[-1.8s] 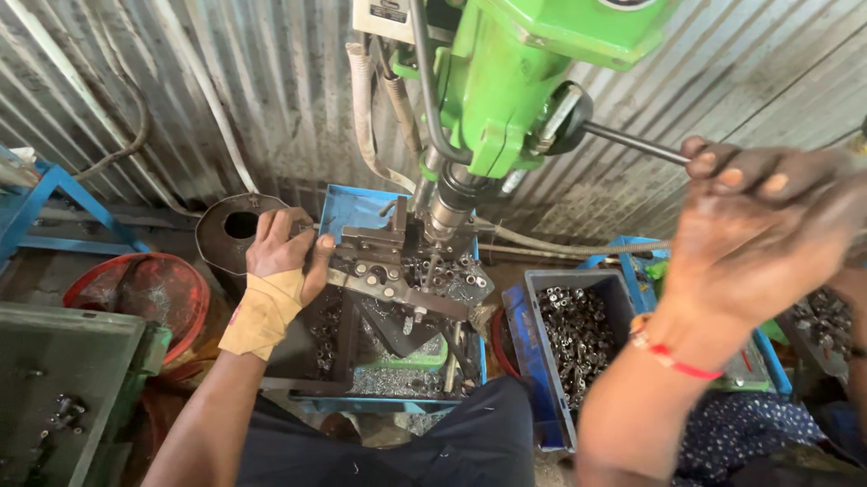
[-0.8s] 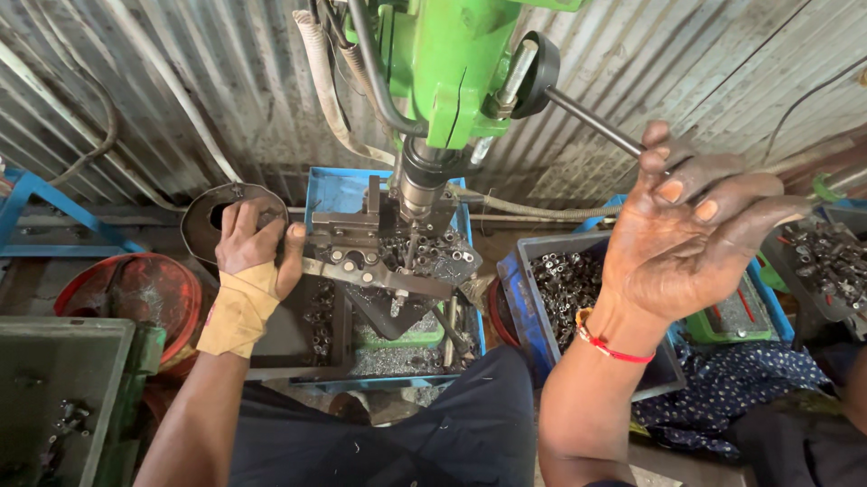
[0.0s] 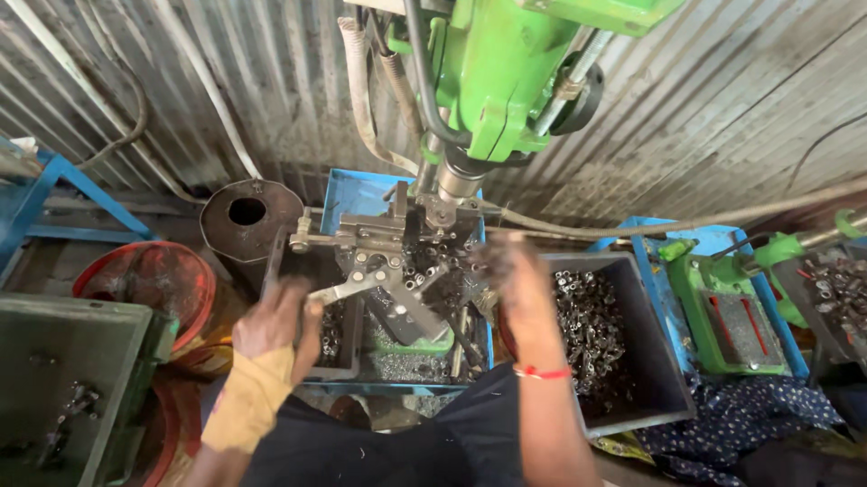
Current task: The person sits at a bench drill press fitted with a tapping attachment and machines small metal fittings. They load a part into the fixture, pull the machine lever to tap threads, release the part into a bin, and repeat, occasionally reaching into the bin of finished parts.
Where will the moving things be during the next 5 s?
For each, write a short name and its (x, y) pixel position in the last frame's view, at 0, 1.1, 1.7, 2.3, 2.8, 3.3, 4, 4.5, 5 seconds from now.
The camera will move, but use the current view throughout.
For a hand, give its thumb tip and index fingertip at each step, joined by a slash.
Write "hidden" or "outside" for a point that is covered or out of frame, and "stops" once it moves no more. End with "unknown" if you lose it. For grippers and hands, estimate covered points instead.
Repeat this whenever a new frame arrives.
black drill press feed lever: hidden hidden hidden hidden (690, 78) (650, 131) (639, 144) (623, 163) hidden
flat steel toggle clamp handle: (332, 294) (335, 303) (334, 300) (334, 266) (337, 266) (334, 266) (332, 267) (334, 267) (334, 305)
left hand: (316, 302)/(306, 274) (329, 322)/(314, 323) (325, 316)/(315, 315) (322, 231)/(317, 226) (323, 228)/(316, 228) (321, 228)/(314, 224) (320, 228)/(312, 225) (321, 227)/(313, 224) (324, 330)/(314, 313)
right hand: (509, 231)/(495, 230) (484, 270)/(490, 257) (441, 257)/(448, 239) (587, 123)/(570, 118) (849, 54)/(795, 28) (813, 221)/(757, 191) (811, 250)/(729, 232) (809, 281)/(703, 264) (466, 235)/(455, 236)

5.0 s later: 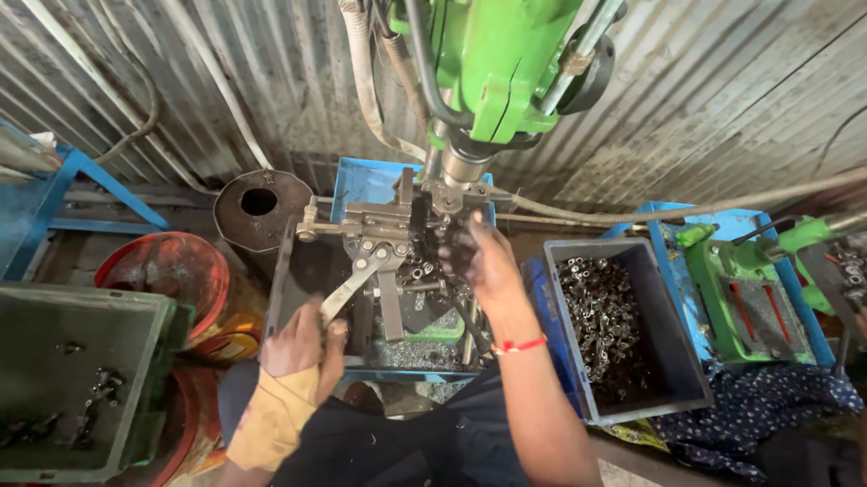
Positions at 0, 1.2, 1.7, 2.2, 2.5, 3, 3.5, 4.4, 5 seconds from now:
black drill press feed lever: hidden hidden hidden hidden (722, 11) (668, 106) (658, 122) (631, 153) hidden
flat steel toggle clamp handle: (343, 294) (346, 295) (342, 293) (345, 254) (345, 254) (342, 254) (338, 255) (339, 257) (342, 293)
left hand: (333, 318)/(323, 302) (340, 317)/(331, 309) (328, 307)/(321, 300) (331, 221)/(323, 220) (332, 217)/(324, 217) (329, 219)/(322, 213) (326, 219)/(318, 213) (327, 219)/(321, 211) (334, 321)/(324, 306)
right hand: (475, 222)/(464, 223) (458, 304)/(459, 282) (454, 231)/(456, 222) outside/(660, 3) outside outside/(809, 148) outside/(767, 210) (795, 264)/(702, 264) (461, 224)/(451, 224)

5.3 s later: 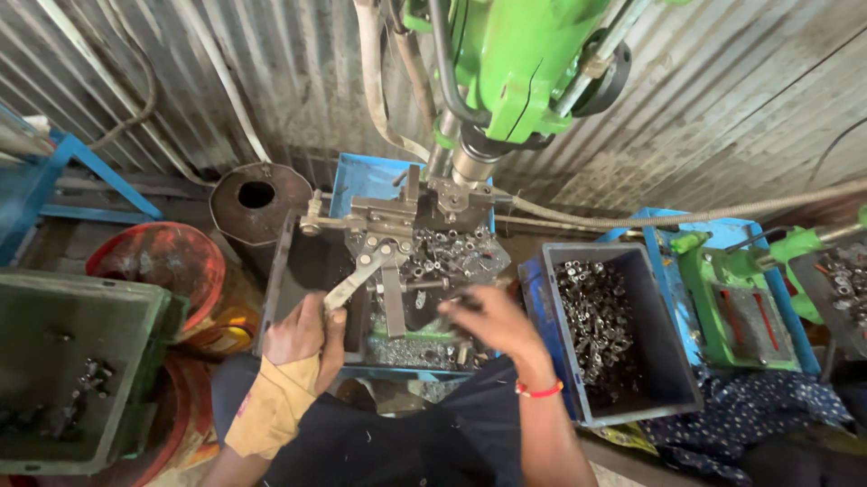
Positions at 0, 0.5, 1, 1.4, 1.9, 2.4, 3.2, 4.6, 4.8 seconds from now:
black drill press feed lever: hidden hidden hidden hidden hidden (699, 98) (674, 126) hidden hidden
flat steel toggle clamp handle: (343, 289) (344, 290) (343, 287) (334, 278) (350, 248) (351, 249) (343, 251) (342, 291) (343, 291)
left hand: (337, 311)/(328, 304) (337, 310)/(329, 305) (334, 306)/(326, 300) (312, 275)/(306, 255) (338, 213)/(329, 210) (338, 213)/(330, 211) (332, 211)/(322, 206) (334, 316)/(325, 300) (337, 313)/(328, 302)
right hand: (443, 311)/(444, 312) (451, 292)/(461, 286) (453, 235)/(450, 235) (462, 223)/(466, 219) outside (841, 167)/(782, 127) outside/(809, 208) (467, 219)/(453, 220) (458, 251)/(456, 253)

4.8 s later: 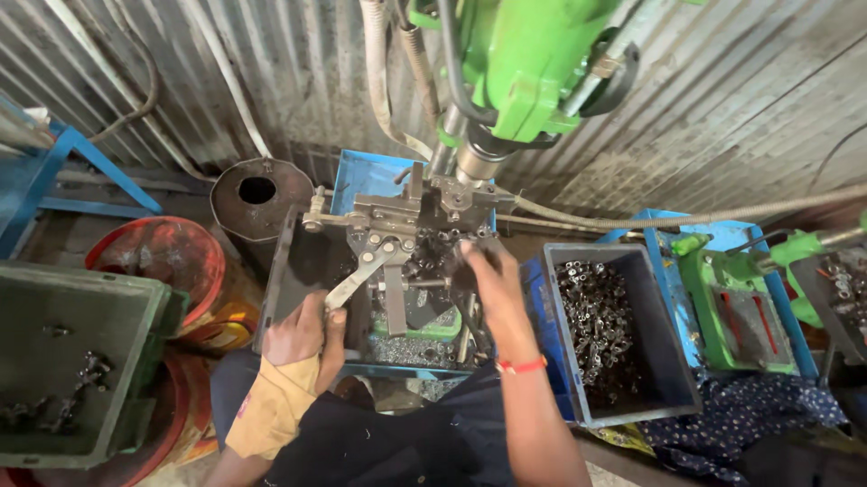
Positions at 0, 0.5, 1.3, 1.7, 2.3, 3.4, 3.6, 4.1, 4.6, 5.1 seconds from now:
black drill press feed lever: hidden hidden hidden hidden (696, 111) (674, 136) (668, 136) hidden hidden hidden
flat steel toggle clamp handle: (344, 288) (345, 287) (337, 256) (347, 246) (347, 247) (344, 247) (344, 247) (341, 268) (346, 289) (347, 289)
left hand: (338, 310)/(329, 299) (340, 309)/(331, 300) (318, 236)/(315, 212) (341, 205)/(330, 204) (339, 203)/(326, 207) (338, 205)/(326, 201) (338, 205)/(325, 201) (320, 257)/(312, 228) (340, 310)/(328, 306) (340, 309)/(331, 303)
right hand: (460, 250)/(457, 252) (457, 278)/(465, 259) (554, 177)/(558, 179) outside outside/(837, 150) outside/(758, 252) (864, 250)/(751, 256) (578, 217)/(567, 216) (453, 272)/(450, 277) (427, 294)/(421, 279)

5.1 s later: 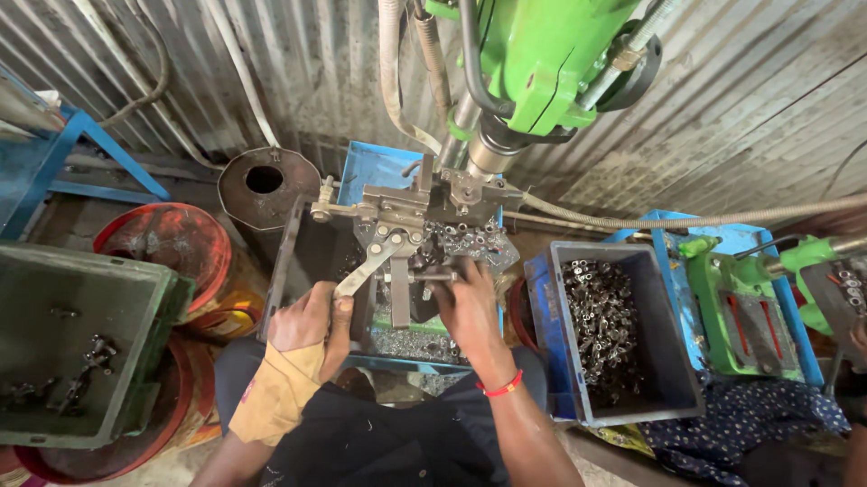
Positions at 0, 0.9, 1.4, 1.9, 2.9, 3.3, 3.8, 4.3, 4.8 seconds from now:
black drill press feed lever: hidden hidden hidden hidden (698, 120) (692, 126) (682, 135) hidden hidden
flat steel toggle clamp handle: (354, 280) (353, 279) (352, 276) (353, 236) (350, 238) (350, 238) (349, 238) (344, 268) (351, 277)
left hand: (346, 299)/(337, 294) (345, 300)/(336, 296) (334, 293)/(329, 286) (341, 198)/(335, 195) (337, 198)/(331, 193) (337, 197)/(331, 194) (338, 195)/(333, 194) (328, 279)/(320, 252) (345, 300)/(335, 288)
right hand: (433, 288)/(427, 273) (454, 242)/(463, 219) (456, 223)/(468, 209) (716, 6)/outside outside/(823, 204) outside/(789, 243) (861, 266)/(756, 256) (546, 224)/(529, 223) (455, 289)/(452, 286)

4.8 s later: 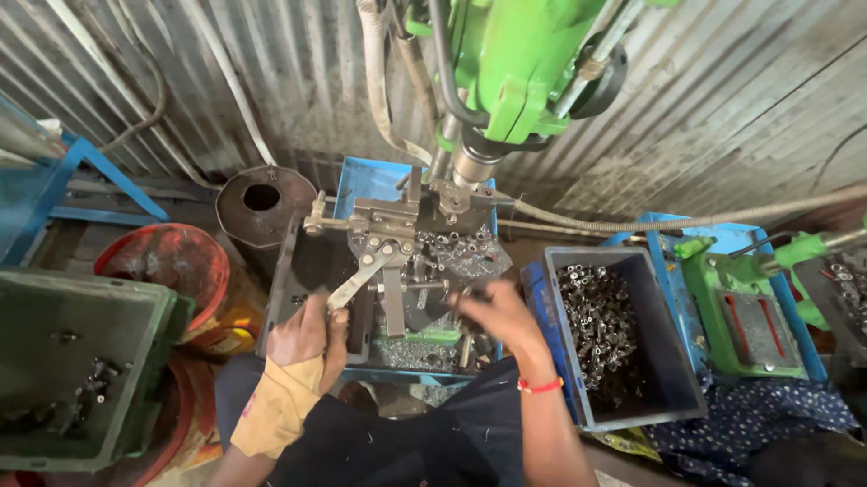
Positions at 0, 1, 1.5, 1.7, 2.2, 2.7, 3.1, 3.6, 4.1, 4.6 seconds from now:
black drill press feed lever: hidden hidden hidden hidden (698, 106) (685, 122) (676, 128) (666, 140) hidden hidden
flat steel toggle clamp handle: (345, 289) (345, 289) (347, 250) (350, 250) (349, 250) (348, 250) (349, 251) (347, 250) (341, 274) (348, 290)
left hand: (340, 312)/(331, 301) (338, 308)/(330, 302) (338, 214)/(331, 208) (337, 215)/(328, 216) (337, 213)/(330, 212) (335, 213)/(328, 211) (336, 212)/(328, 210) (336, 211)/(328, 210) (324, 271)/(316, 238) (344, 311)/(332, 296)
right hand: (450, 297)/(447, 295) (459, 233)/(456, 228) (641, 104)/(614, 98) outside (853, 194)/(786, 151) (845, 218)/(779, 195) (844, 231)/(767, 222) (829, 251)/(740, 260) (566, 224)/(549, 211) (464, 279)/(461, 281)

